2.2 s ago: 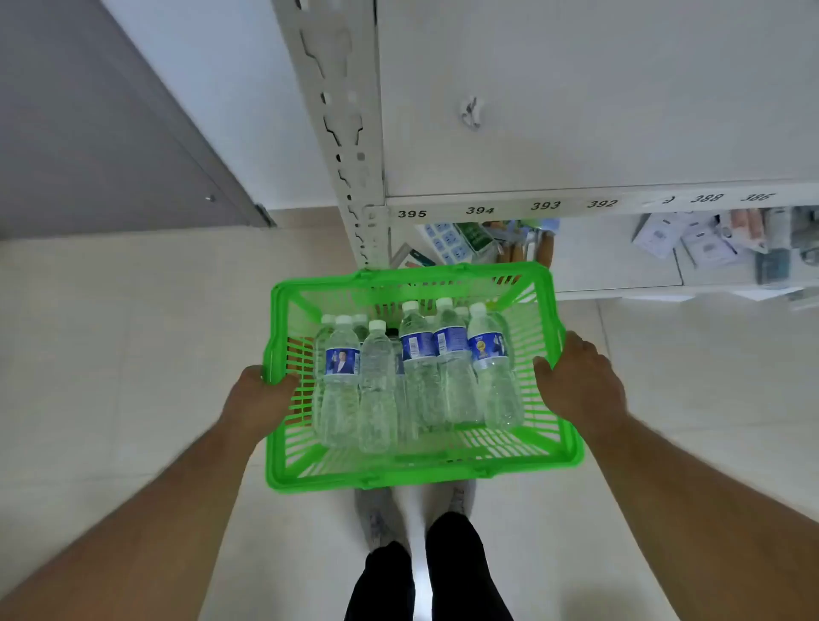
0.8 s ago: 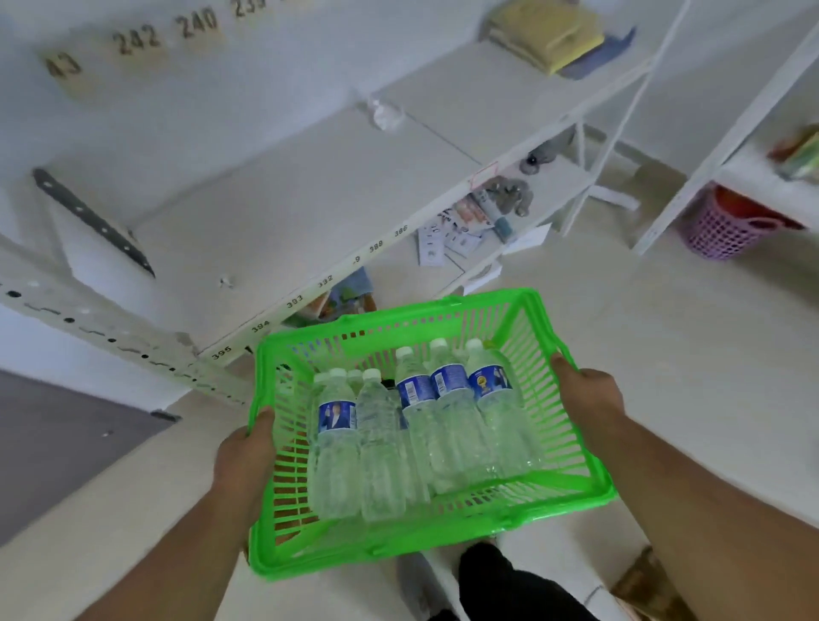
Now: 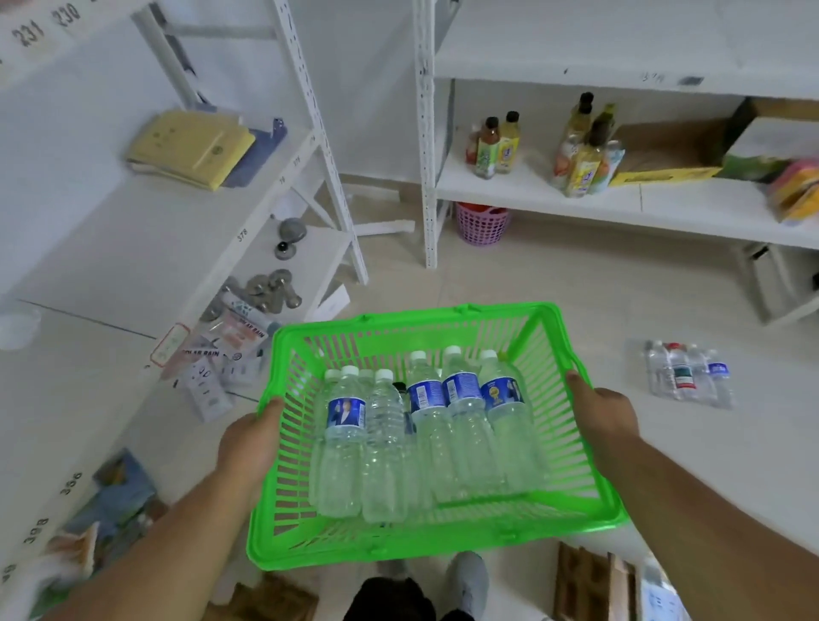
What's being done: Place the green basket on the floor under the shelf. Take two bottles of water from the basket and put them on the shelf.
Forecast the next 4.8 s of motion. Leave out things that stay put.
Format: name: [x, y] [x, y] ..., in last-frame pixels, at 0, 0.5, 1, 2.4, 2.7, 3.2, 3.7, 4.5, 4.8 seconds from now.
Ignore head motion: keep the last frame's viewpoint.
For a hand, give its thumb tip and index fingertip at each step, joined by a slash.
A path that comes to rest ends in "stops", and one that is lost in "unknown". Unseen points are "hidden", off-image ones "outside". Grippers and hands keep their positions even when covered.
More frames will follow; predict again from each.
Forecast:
green plastic basket: [433, 435] [471, 312] [499, 246] [481, 273] [481, 263] stops
blue-label water bottle: [343, 439] [343, 439] [343, 439] [343, 439] [343, 439] [343, 439] [343, 439] [448, 278] [448, 280]
unlabeled clear water bottle: [385, 447] [385, 447] [385, 447] [385, 447] [385, 447] [385, 447] [385, 447] [461, 282] [461, 289]
left hand: [277, 397]/[284, 432] [366, 262]/[359, 290] [411, 215]/[404, 241] [436, 262]/[434, 268] [440, 259]/[427, 265] [445, 265]/[435, 265] [449, 263]/[436, 263] [453, 284]/[438, 284] [454, 287]/[440, 287]
right hand: [573, 370]/[574, 413] [602, 299]/[595, 338] [602, 245]/[594, 275] [535, 282]/[533, 290] [529, 287]/[539, 289] [478, 270]/[488, 276] [470, 253]/[482, 262] [461, 273]/[463, 279] [457, 273]/[467, 285]

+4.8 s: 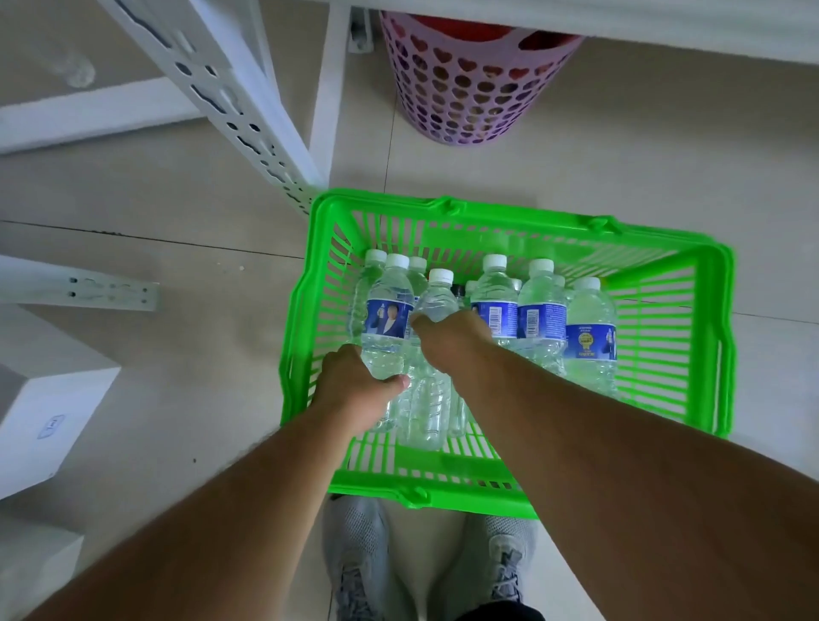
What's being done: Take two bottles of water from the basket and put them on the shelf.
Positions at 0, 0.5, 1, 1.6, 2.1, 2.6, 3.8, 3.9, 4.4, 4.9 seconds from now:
unlabeled clear water bottle: [430, 360] [448, 339] hidden hidden hidden hidden hidden hidden hidden hidden
right hand: [414, 311]/[447, 331] [433, 297]/[472, 301] unknown

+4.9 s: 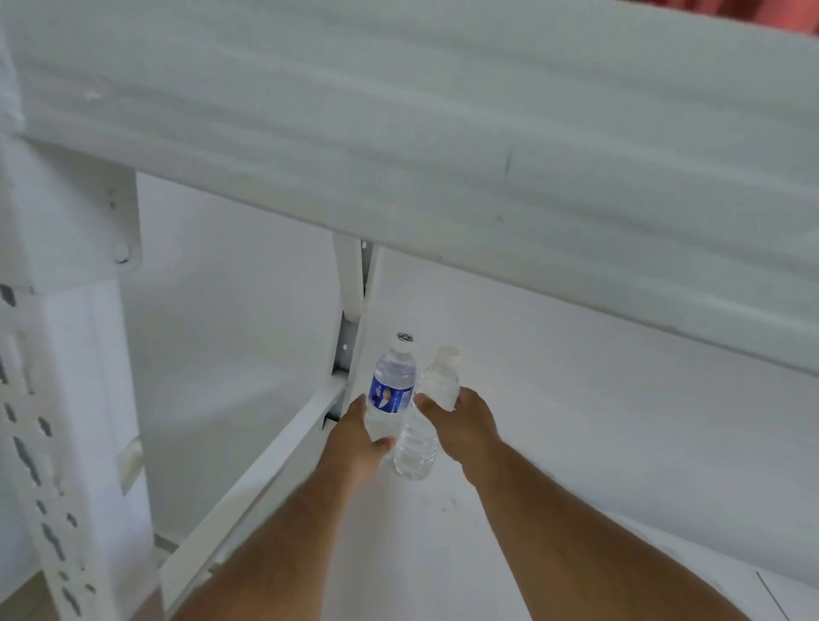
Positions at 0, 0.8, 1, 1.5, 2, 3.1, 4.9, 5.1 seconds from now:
left hand: [392, 440]/[373, 398] outside/[350, 535] outside/[344, 594] unknown
right hand: [420, 395]/[429, 401] outside/[438, 573] outside unknown

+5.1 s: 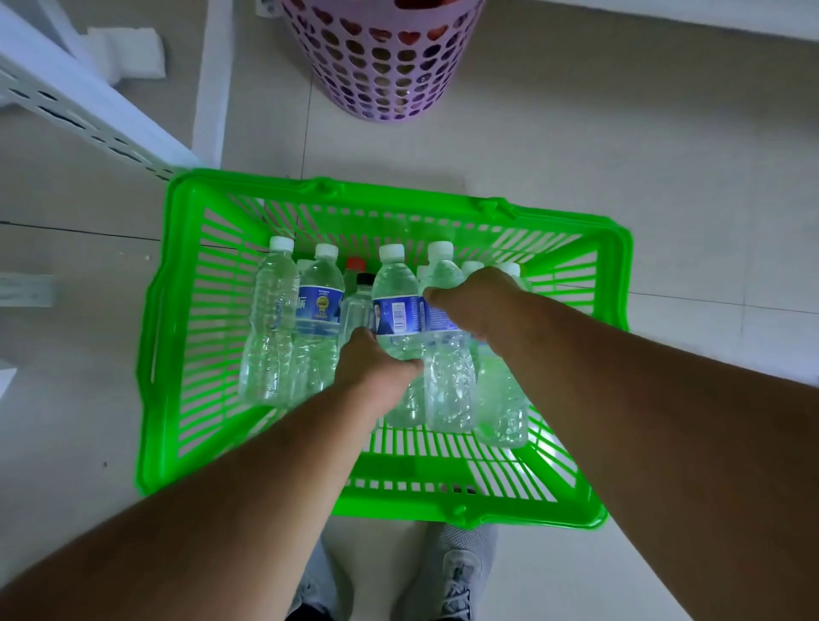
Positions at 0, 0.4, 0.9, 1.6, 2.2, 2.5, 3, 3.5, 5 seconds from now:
blue-label water bottle: [399, 333] [391, 349] [182, 395] hidden hidden hidden hidden hidden hidden
blue-label water bottle: [447, 335] [443, 345] [505, 377] hidden hidden hidden hidden hidden hidden
left hand: [422, 356]/[385, 343] [425, 376]/[406, 360] [240, 610]/[189, 408] unknown
right hand: [427, 287]/[452, 308] [412, 293]/[451, 319] unknown

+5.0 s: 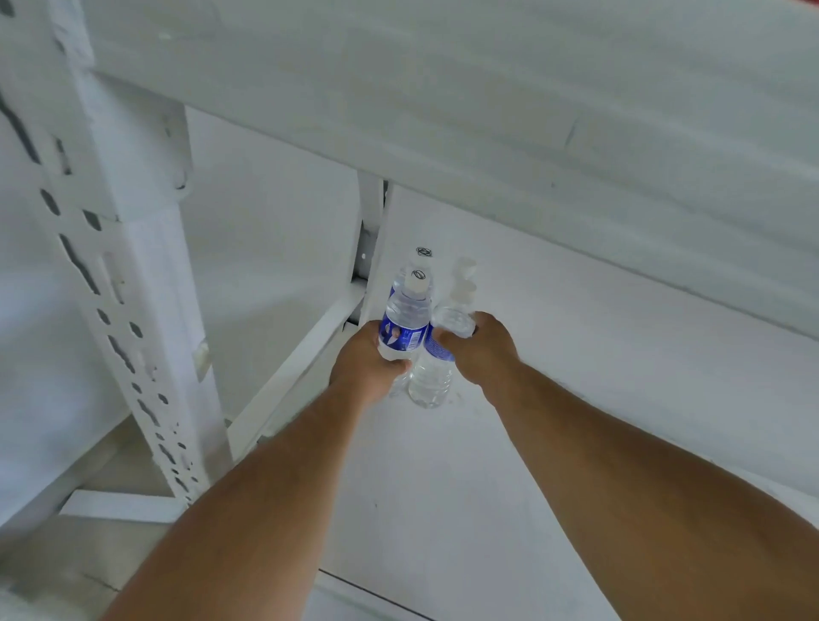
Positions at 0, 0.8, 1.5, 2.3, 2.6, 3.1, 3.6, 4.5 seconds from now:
left hand: [407, 364]/[398, 336] [398, 383]/[377, 343] [395, 410]/[373, 360] [364, 518]/[374, 429] outside/[378, 531] outside outside outside
right hand: [436, 330]/[454, 329] [439, 370]/[457, 369] [426, 388]/[439, 385] [417, 522]/[455, 467] outside/[489, 571] outside outside outside

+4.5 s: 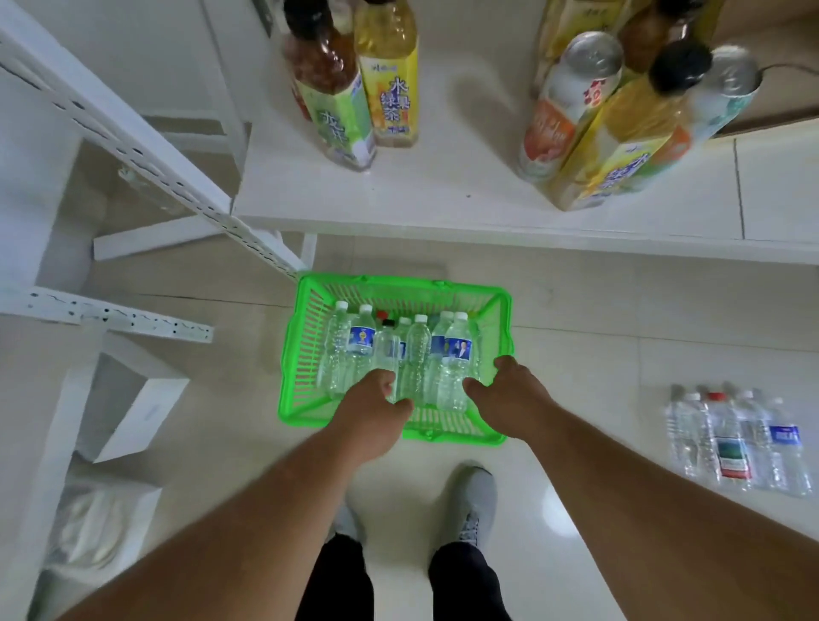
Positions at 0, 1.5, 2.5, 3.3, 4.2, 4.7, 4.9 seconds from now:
left hand: [408, 398]/[391, 372] [438, 371]/[436, 371] unknown
right hand: [468, 375]/[500, 365] [445, 350]/[462, 352] unknown

